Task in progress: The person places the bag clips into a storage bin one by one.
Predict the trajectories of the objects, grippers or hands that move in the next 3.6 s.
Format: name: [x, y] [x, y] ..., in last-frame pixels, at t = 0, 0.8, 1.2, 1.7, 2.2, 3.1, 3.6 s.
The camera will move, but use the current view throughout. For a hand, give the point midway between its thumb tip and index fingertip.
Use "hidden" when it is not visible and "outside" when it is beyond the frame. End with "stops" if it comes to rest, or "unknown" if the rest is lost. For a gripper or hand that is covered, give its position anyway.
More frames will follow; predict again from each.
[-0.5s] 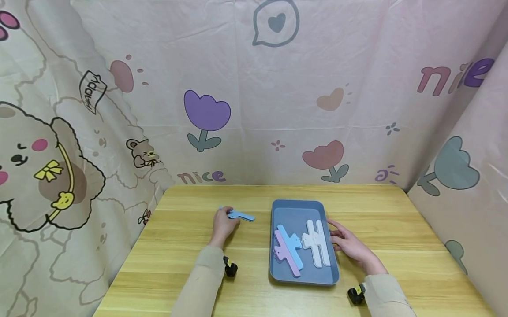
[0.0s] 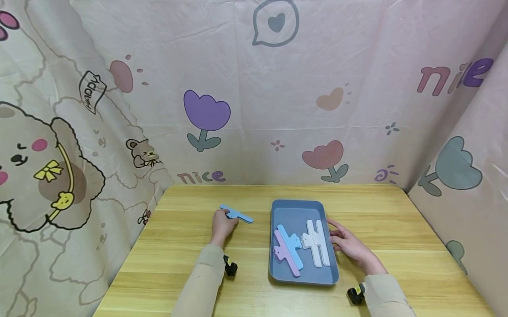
light blue bag clip: [237, 214] [239, 218] [242, 218] [252, 217] [271, 223] [294, 241] [291, 250]
left hand: [227, 217] [230, 220] [233, 220] [242, 220] [262, 226] [285, 244] [284, 238]

